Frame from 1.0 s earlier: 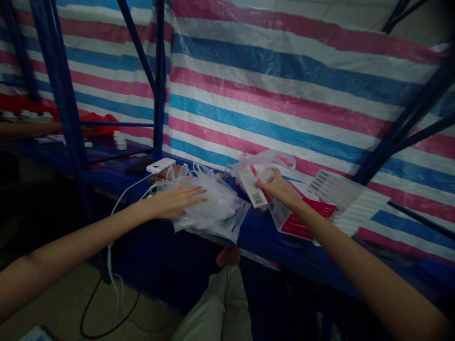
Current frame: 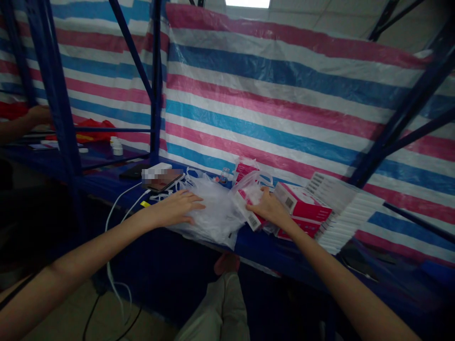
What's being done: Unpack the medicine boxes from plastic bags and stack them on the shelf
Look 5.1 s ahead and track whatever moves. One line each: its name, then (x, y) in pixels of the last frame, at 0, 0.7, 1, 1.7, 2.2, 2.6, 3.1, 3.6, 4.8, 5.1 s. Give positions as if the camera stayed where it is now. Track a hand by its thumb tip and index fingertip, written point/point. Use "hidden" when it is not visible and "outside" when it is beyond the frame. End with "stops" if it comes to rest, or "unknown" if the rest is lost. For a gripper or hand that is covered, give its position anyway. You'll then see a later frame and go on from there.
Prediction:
pink and white medicine box: (250, 206) (253, 205) (240, 197) (228, 218) (228, 218) (228, 218) (228, 218) (228, 218) (226, 211) (223, 207)
translucent plastic bag: (248, 195) (252, 195) (243, 187) (231, 219) (228, 220) (227, 221) (221, 225) (221, 227) (217, 237) (217, 237)
left hand: (195, 220)/(206, 209) (186, 224)/(207, 202) (203, 243)/(216, 223) (210, 200)/(209, 200) (206, 201)/(205, 201) (208, 204)/(213, 209) (198, 211)/(202, 213) (212, 205)/(216, 204) (215, 201)/(218, 195) (215, 198)/(214, 193)
right hand: (247, 205)/(262, 190) (250, 201)/(265, 188) (235, 197)/(246, 173) (250, 216)/(252, 212) (247, 220)/(248, 220) (252, 218)/(244, 211) (259, 228)/(251, 228) (245, 219)/(245, 211) (226, 224)/(223, 194) (222, 213)/(226, 191)

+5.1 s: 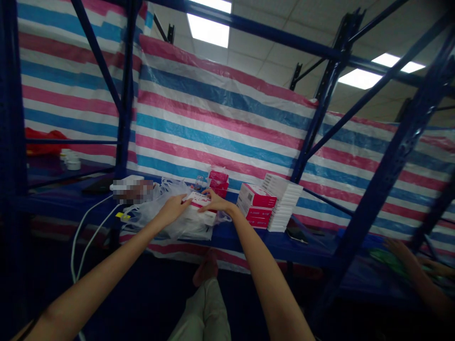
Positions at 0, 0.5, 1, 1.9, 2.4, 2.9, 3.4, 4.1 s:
pink and white medicine box: (200, 206) (201, 195) (205, 169) (260, 189) stops
translucent plastic bag: (197, 221) (197, 221) (197, 221) (197, 221) (197, 221) (203, 211) (227, 193) (241, 198)
left hand: (193, 199)/(191, 196) (191, 187)/(190, 183) (193, 156)/(194, 156) (258, 195)/(250, 187) (258, 197)/(251, 188) (213, 211)/(213, 212) (222, 172)/(227, 186) (208, 151)/(216, 156)
right hand: (199, 212)/(202, 194) (198, 199)/(205, 182) (200, 176)/(210, 152) (252, 176)/(253, 178) (252, 175)/(253, 177) (239, 213)/(235, 214) (227, 190)/(229, 185) (259, 192)/(248, 190)

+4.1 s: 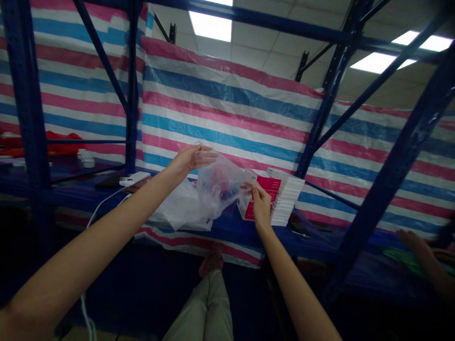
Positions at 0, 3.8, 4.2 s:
translucent plastic bag: (222, 185) (182, 200) (188, 205)
left hand: (203, 146)/(212, 150) (174, 178)/(179, 164) (187, 223)/(197, 203)
right hand: (254, 184)/(244, 182) (219, 197)/(217, 193) (206, 184)/(206, 177)

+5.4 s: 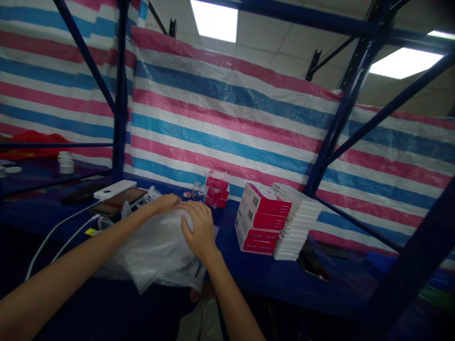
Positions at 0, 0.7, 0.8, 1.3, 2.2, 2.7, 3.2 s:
pink and white medicine box: (218, 181) (218, 181) (218, 181) (217, 180) (216, 181) (216, 182) (220, 164)
translucent plastic bag: (218, 176) (218, 176) (218, 176) (218, 176) (217, 176) (217, 177) (219, 167)
right hand: (184, 219)/(179, 205) (187, 228)/(184, 204) (205, 195)/(205, 183) (220, 204)/(214, 201) stops

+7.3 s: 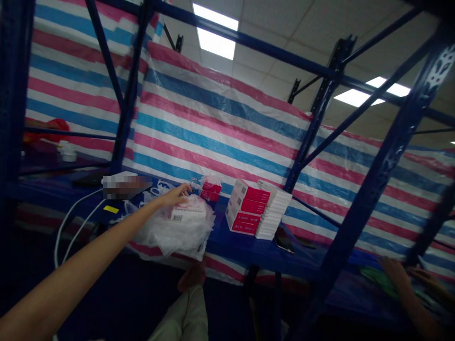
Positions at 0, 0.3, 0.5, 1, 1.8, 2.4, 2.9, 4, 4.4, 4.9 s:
pink and white medicine box: (188, 213) (188, 213) (188, 213) (188, 213) (188, 213) (188, 213) (188, 213) (185, 193) (219, 167) (255, 183)
translucent plastic bag: (191, 209) (187, 204) (178, 198) (177, 201) (177, 217) (182, 221) (180, 214) stops
left hand: (188, 201)/(191, 191) (177, 192)/(184, 185) (178, 184)/(184, 182) (157, 182)/(155, 172) (163, 212)/(171, 210) (171, 201)/(177, 198) (178, 201)/(181, 195) (186, 199)/(182, 177) (225, 188)/(209, 161) (255, 188)/(245, 176)

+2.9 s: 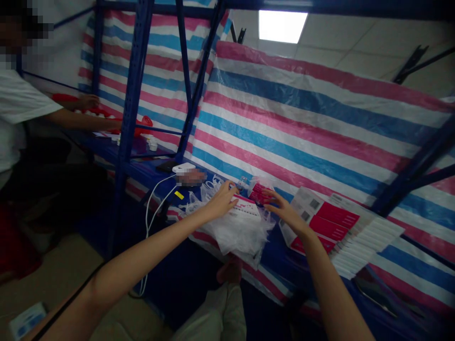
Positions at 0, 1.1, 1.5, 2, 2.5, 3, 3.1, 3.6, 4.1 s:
pink and white medicine box: (244, 210) (244, 192) (291, 171) (336, 198) (337, 197) (335, 194) (336, 194) (346, 196) (346, 196)
translucent plastic bag: (240, 225) (240, 225) (240, 225) (240, 225) (240, 225) (258, 218) (258, 218) (276, 201) (276, 209)
left hand: (236, 199)/(239, 194) (244, 199)/(241, 176) (299, 199)/(280, 163) (335, 204)/(317, 185) (333, 202)/(317, 187) (270, 227)/(260, 218) (266, 224)/(260, 219) (269, 179)/(271, 186) unknown
right hand: (263, 206)/(260, 191) (245, 202)/(246, 184) (296, 167)/(300, 159) (331, 184)/(330, 183) (329, 188)/(331, 185) (332, 187)/(336, 183) (335, 187)/(341, 182) (282, 206)/(285, 199) (266, 210)/(270, 202)

